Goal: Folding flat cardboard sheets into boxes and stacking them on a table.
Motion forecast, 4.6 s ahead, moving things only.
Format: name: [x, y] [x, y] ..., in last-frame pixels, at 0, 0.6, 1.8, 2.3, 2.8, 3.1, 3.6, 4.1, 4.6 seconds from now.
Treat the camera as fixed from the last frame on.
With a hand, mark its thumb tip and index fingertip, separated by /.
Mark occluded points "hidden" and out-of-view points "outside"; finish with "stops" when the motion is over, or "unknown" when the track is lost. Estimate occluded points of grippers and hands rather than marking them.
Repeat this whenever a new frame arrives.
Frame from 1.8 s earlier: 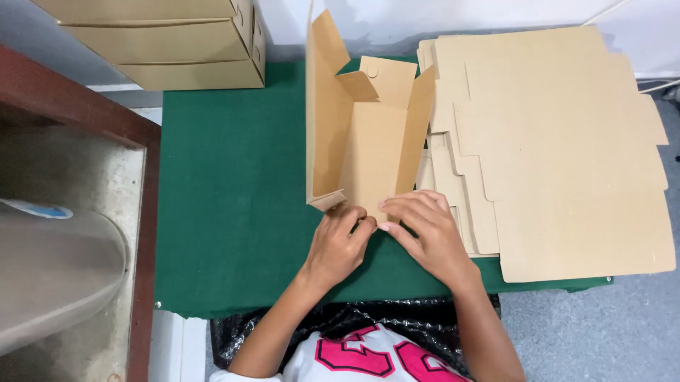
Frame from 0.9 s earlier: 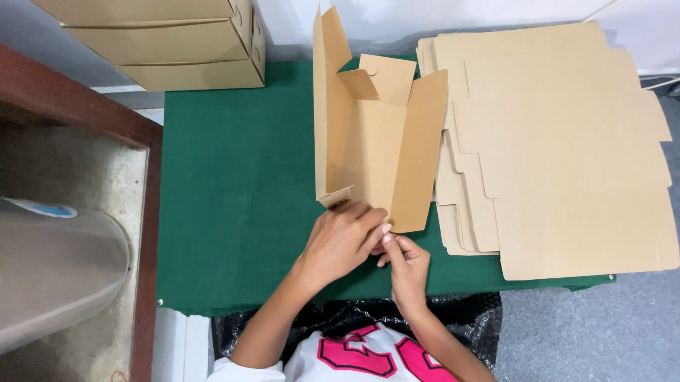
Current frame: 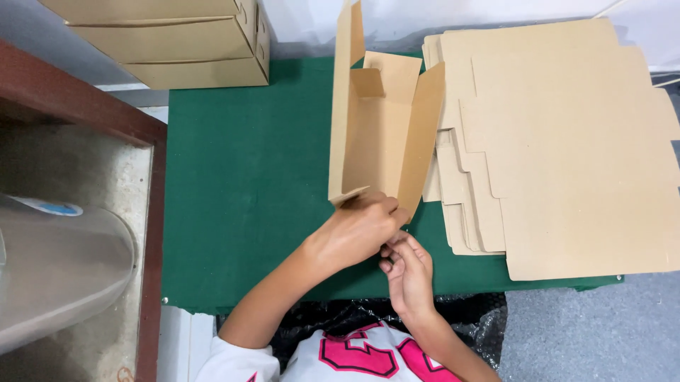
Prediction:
open brown cardboard box: [379, 140] [374, 139] [364, 135] [366, 136] [361, 135] [364, 139] [383, 144] [393, 145] [382, 140]
left hand: [379, 228]/[388, 227] [386, 222]/[385, 227] [377, 219]/[375, 229] [378, 215]/[376, 226] [377, 211]/[383, 217] [375, 221]/[382, 230] [385, 224]/[384, 230] [390, 223]/[397, 202] [362, 231]/[373, 219]
right hand: [391, 244]/[391, 241] [389, 231]/[390, 229] [378, 230]/[378, 229] [383, 235]/[383, 228] [395, 228]/[388, 224] [397, 223]/[390, 217] [382, 255]/[386, 236] [386, 243]/[389, 232] [388, 233]/[387, 227]

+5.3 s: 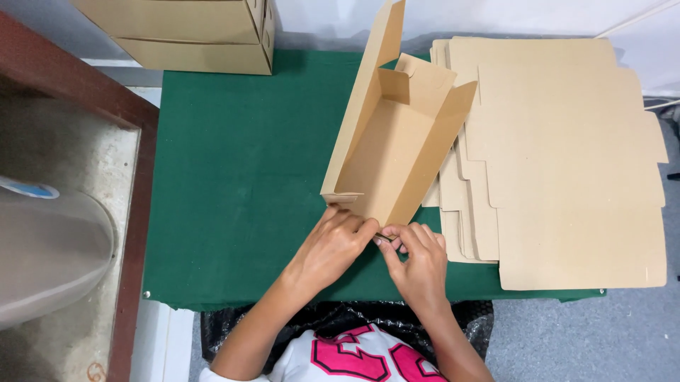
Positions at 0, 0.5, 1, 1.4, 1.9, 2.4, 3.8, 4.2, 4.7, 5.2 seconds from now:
open brown cardboard box: [390, 143] [388, 144] [381, 142] [383, 141] [382, 142] [381, 142] [366, 150] [378, 161] [371, 176] [363, 179]
left hand: [356, 225]/[367, 234] [361, 224]/[366, 238] [362, 225]/[372, 233] [365, 227]/[372, 233] [366, 227]/[373, 230] [370, 227]/[378, 228] [345, 237]/[335, 251] [336, 237]/[325, 249] [315, 245]/[305, 239] [295, 237]/[291, 230]
right hand: [379, 242]/[383, 236] [381, 236]/[384, 235] [383, 233]/[386, 232] [383, 233]/[384, 234] [381, 231]/[383, 231] [382, 233]/[385, 236] [355, 239]/[357, 243] [348, 255]/[354, 235] [342, 247]/[341, 247] [385, 232]/[384, 214]

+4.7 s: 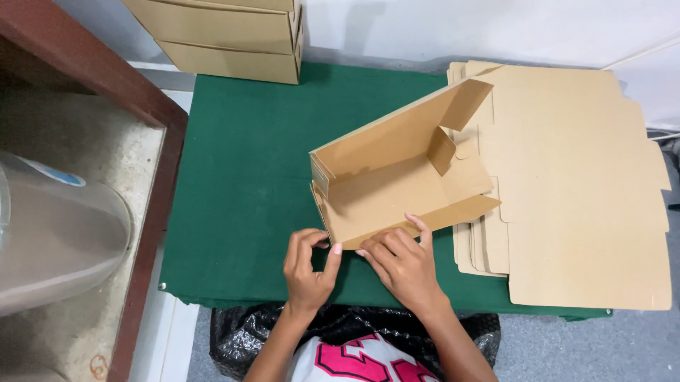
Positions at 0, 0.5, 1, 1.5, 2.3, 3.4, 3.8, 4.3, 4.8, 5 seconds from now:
open brown cardboard box: [393, 180] [386, 182] [389, 175] [390, 179] [407, 165] [413, 154] [413, 151] [412, 151] [415, 144] [415, 145]
left hand: [336, 243]/[326, 236] [317, 234]/[313, 227] [383, 253]/[391, 234] [368, 235]/[362, 242] [364, 242]/[370, 242] [375, 242]/[365, 207] [372, 246]/[363, 212] [377, 224]/[358, 202] [385, 205]/[374, 206] [383, 202]/[378, 205]
right hand: [362, 245]/[361, 245] [404, 234]/[404, 217] [401, 255]/[403, 245] [449, 213]/[447, 207] [456, 210]/[532, 189] [453, 225]/[470, 202] [411, 258]/[423, 259] [374, 261]/[381, 247] [400, 236]/[406, 209] [386, 260]/[395, 223]

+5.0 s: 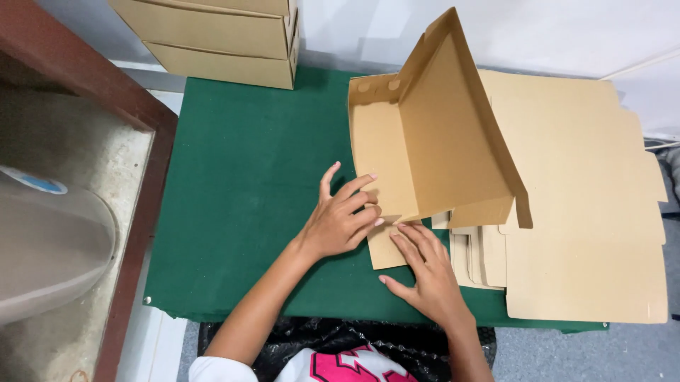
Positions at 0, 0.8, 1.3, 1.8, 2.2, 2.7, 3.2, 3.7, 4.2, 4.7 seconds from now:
open brown cardboard box: [412, 156] [426, 140] [436, 142] [424, 142] [432, 145] [437, 144] [440, 142] [438, 142] [439, 135] [438, 135]
left hand: [379, 216]/[374, 218] [397, 207]/[391, 210] [392, 204]/[384, 206] [391, 205]/[388, 205] [396, 207]/[388, 207] [400, 205]/[394, 208] [398, 203]/[398, 207] [399, 199]/[395, 204] [401, 197]/[400, 199] [400, 195]/[399, 199]
right hand: [381, 274]/[391, 236] [426, 210]/[441, 200] [421, 215]/[451, 200] [418, 214]/[428, 196] [404, 216]/[408, 205] [408, 212]/[411, 209] [409, 217]/[414, 206] [410, 215]/[418, 217] [405, 217]/[425, 207] [406, 215]/[426, 202]

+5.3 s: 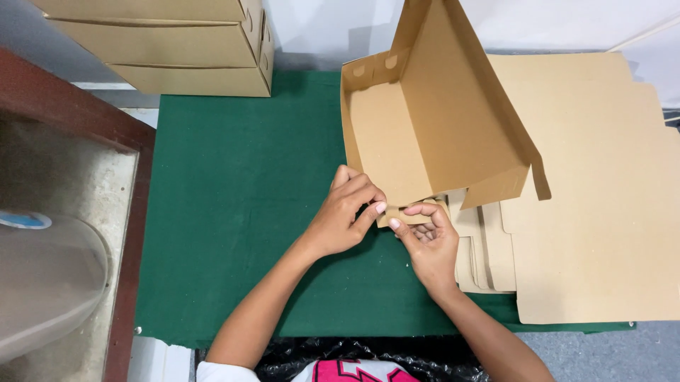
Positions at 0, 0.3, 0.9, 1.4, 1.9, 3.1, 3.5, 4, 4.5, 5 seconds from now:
open brown cardboard box: [419, 133] [414, 128] [418, 125] [416, 127] [427, 131] [420, 131] [414, 131] [423, 133] [438, 136] [427, 135]
left hand: [385, 206]/[381, 212] [384, 203]/[379, 210] [386, 203]/[384, 208] [384, 197]/[385, 198] [399, 200]/[395, 201] [385, 218]/[377, 211] [380, 212]/[379, 214] [380, 209]/[376, 214] [382, 212]/[371, 223] [386, 208]/[382, 210]
right hand: [395, 220]/[410, 209] [394, 219]/[413, 208] [396, 215]/[419, 205] [389, 218]/[398, 201] [398, 218]/[409, 200] [404, 219]/[402, 203] [398, 220]/[403, 204] [403, 219]/[401, 209] [401, 219]/[400, 215] [403, 210]/[400, 206]

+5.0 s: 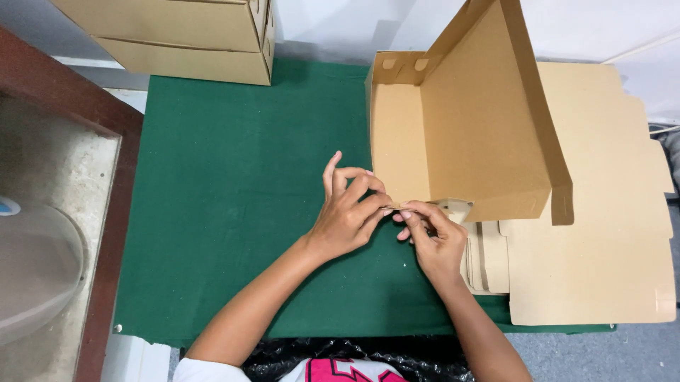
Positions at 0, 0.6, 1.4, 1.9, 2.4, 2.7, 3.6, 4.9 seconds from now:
open brown cardboard box: [437, 134] [440, 133] [437, 135] [435, 140] [436, 141] [426, 141] [399, 134] [407, 132]
left hand: [391, 207]/[387, 208] [391, 204]/[390, 208] [392, 205]/[389, 209] [396, 209]/[389, 212] [421, 197]/[417, 196] [446, 201]/[452, 199] [415, 197]/[408, 200] [413, 204]/[428, 200]
right hand: [407, 209]/[405, 204] [406, 209]/[402, 202] [405, 210]/[399, 205] [436, 207]/[416, 233] [426, 210]/[413, 221] [428, 213]/[416, 225] [416, 214]/[418, 212] [416, 213]/[419, 218]

